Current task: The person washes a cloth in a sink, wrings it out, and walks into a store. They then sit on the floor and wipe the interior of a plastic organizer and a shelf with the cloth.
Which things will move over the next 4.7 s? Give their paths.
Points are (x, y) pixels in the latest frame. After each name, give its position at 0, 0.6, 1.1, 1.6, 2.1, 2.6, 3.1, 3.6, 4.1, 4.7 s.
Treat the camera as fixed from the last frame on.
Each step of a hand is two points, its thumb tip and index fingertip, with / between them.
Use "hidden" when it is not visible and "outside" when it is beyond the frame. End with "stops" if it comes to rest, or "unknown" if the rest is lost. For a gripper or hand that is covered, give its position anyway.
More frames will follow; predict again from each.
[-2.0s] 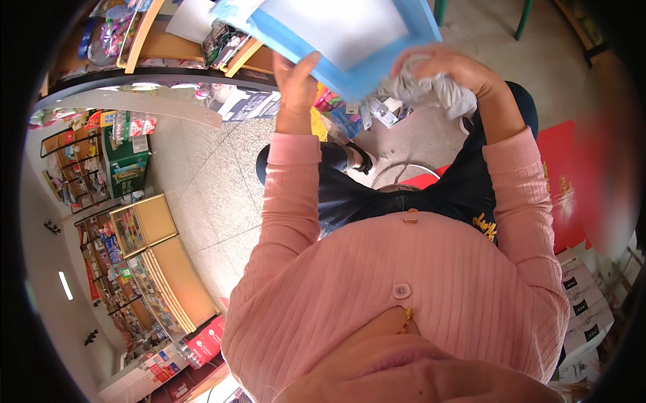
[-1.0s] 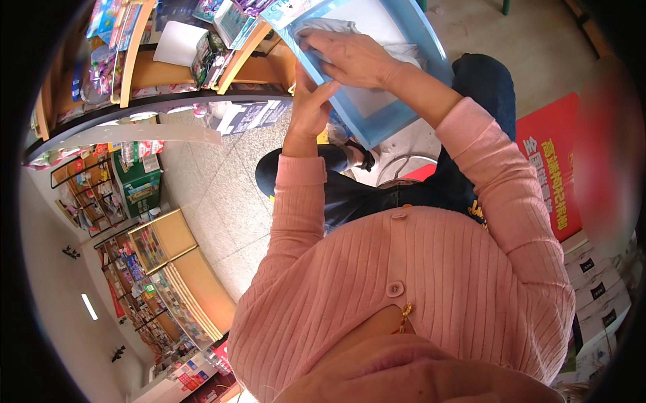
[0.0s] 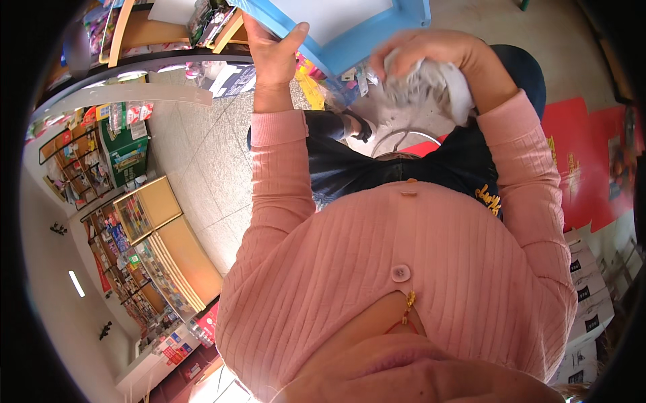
light blue display box: (341, 20) (358, 18) (343, 13) (337, 18) (336, 12) (338, 13) (314, 14) (351, 15) (352, 14) (324, 21)
light gray cloth: (426, 86) (388, 81) (389, 68) (414, 88) (386, 74) (435, 87) (382, 66) (431, 55) (395, 76) (397, 63)
left hand: (301, 29)/(267, 4) (317, 30)/(282, 4) (314, 30)/(289, 5) (298, 26)/(266, 3) (304, 21)/outside (306, 16)/outside (308, 23)/(267, 1) (330, 22)/outside (328, 13)/outside (306, 34)/(276, 12)
right hand: (396, 77)/(387, 81) (349, 62)/(341, 55) (359, 50)/(348, 42) (386, 79)/(381, 77) (346, 63)/(338, 38) (414, 82)/(404, 78) (346, 49)/(336, 33) (400, 33)/(393, 23) (355, 56)/(343, 43) (368, 29)/(352, 31)

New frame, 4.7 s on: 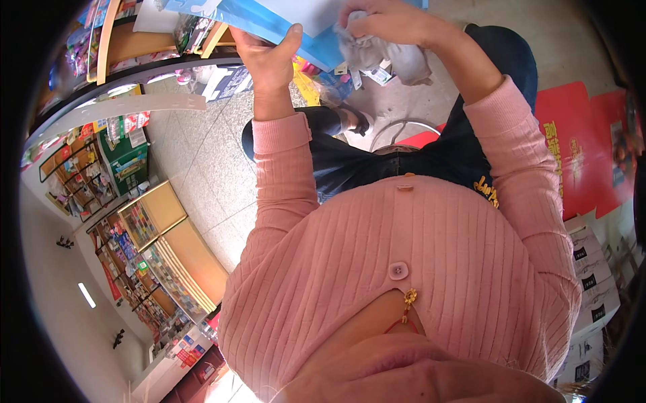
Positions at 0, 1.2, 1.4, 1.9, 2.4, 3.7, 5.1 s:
light blue display box: (308, 18) (277, 13) (295, 9) (257, 16) (243, 14) (253, 17) (276, 12)
light gray cloth: (387, 56) (377, 63) (372, 66) (384, 45) (423, 78) (400, 64) outside
left hand: (291, 33)/(258, 14) (284, 30)/(239, 10) (284, 33)/(244, 12) (277, 27)/(248, 3) (247, 27)/(211, 10) (263, 32)/(225, 16) (270, 53)/(238, 33)
right hand: (353, 24)/(338, 26) (334, 32)/(322, 30) (331, 47)/(317, 38) (358, 20)/(330, 8) (387, 80)/(359, 67) (368, 60)/(343, 42) outside

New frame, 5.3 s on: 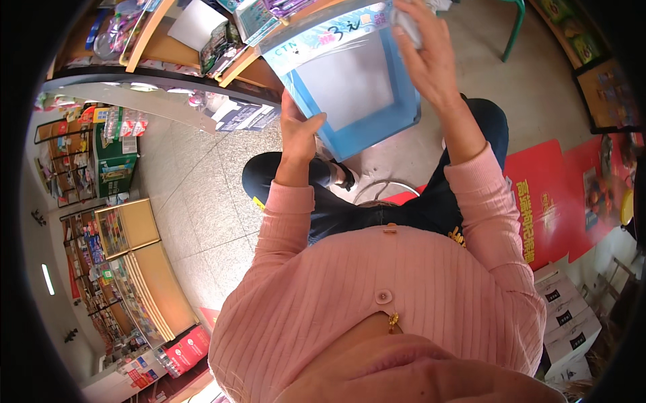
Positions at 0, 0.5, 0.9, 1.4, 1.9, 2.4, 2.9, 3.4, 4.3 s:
light blue display box: (345, 81) (343, 47) (347, 88) (309, 101) (331, 131) (335, 99) (353, 119) (351, 113) (344, 114)
light gray cloth: (409, 25) (436, 39) (364, 46) (419, 48) (301, 62) (436, 141) (292, 72) (392, 44) (364, 101)
left hand: (322, 114)/(303, 78) (324, 98)/(292, 62) (327, 119)/(312, 81) (285, 143)/(283, 117) (292, 132)/(303, 116) (296, 113)/(290, 98) (342, 111)/(309, 84) (310, 108)/(307, 94) (312, 117)/(300, 96)
right hand: (410, 34)/(413, 1) (456, 22)/(460, 5) (378, 47)/(363, 27) (444, 18)/(428, 10) (322, 106)/(296, 81) (441, 103)/(430, 91) (316, 104)/(292, 94) outside (353, 71)/(346, 54)

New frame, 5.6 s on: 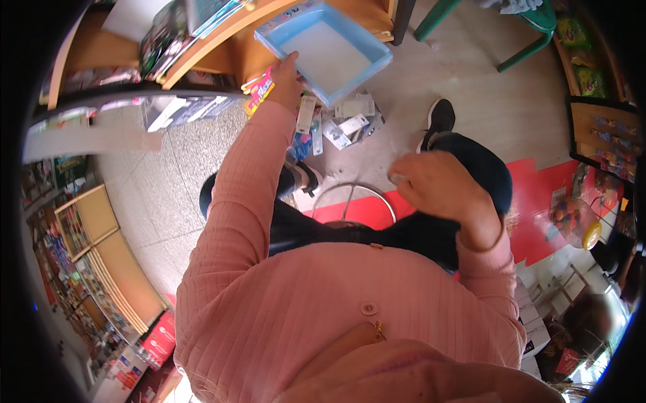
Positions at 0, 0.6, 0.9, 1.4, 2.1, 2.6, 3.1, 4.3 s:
light blue display box: (325, 52) (338, 20) (336, 21) (327, 17) (340, 21) (337, 29) hidden (339, 68)
light gray cloth: (399, 178) (433, 141) (431, 141) (431, 143) (430, 144) (429, 142) (417, 127) (383, 149)
left hand: (297, 53)/(291, 53) (320, 12)/(295, 12) (323, 33)/(305, 17) (306, 31)/(293, 17) (321, 29)/(314, 15) (325, 32)/(317, 19) (344, 99)/(339, 88) (283, 102)/(302, 89)
right hand: (405, 181)/(403, 175) (429, 175)/(427, 164) (428, 177)/(423, 163) (426, 180)/(420, 162) (424, 180)/(418, 164) (424, 176)/(416, 159) (427, 174)/(418, 137) (363, 135)/(364, 109)

